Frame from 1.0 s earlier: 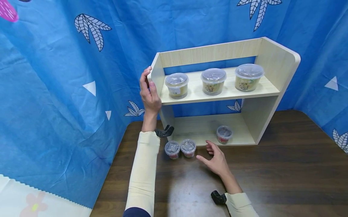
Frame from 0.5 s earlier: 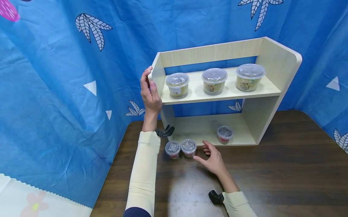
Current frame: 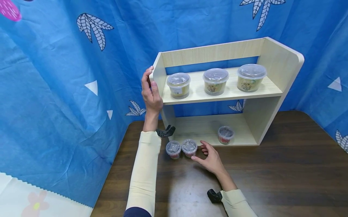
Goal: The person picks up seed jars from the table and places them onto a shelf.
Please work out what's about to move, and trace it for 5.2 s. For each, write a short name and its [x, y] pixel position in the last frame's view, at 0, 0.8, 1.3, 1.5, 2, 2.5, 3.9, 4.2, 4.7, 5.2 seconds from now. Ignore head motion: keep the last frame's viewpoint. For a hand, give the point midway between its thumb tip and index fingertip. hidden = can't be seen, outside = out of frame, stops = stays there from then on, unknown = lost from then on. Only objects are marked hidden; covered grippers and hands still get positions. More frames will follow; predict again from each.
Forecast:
small clear seed jar with red label: [189, 148] [189, 148] [189, 148] [190, 148] [190, 148] [190, 148] [190, 147] [191, 147] [195, 145] [198, 143]
right hand: [197, 150] [193, 149] [191, 150] [191, 149] [190, 148] [190, 148] [191, 148] [192, 147] [195, 145] [198, 143]

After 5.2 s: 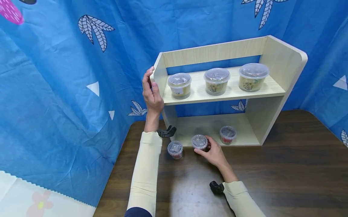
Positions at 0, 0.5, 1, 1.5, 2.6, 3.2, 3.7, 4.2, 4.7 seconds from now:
small clear seed jar with red label: [200, 143] [203, 141] [205, 139] [206, 137] stops
right hand: [200, 144] [203, 142] [205, 140] [206, 138] [206, 136] [206, 135] [209, 138] [210, 142] [210, 145]

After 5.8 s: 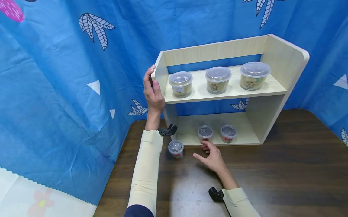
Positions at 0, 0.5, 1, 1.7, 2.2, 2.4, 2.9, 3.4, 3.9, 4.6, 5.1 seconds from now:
right hand: [198, 150] [192, 150] [189, 150] [185, 150] [183, 150] unknown

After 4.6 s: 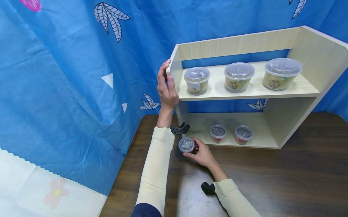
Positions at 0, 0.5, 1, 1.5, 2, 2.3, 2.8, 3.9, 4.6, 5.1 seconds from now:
small clear seed jar with red label: [186, 146] [187, 146] [189, 145] [193, 141] [194, 137] [195, 135] stops
right hand: [187, 147] [188, 147] [190, 145] [194, 142] [195, 138] [196, 137] [197, 135] [196, 133] [198, 137] [200, 143]

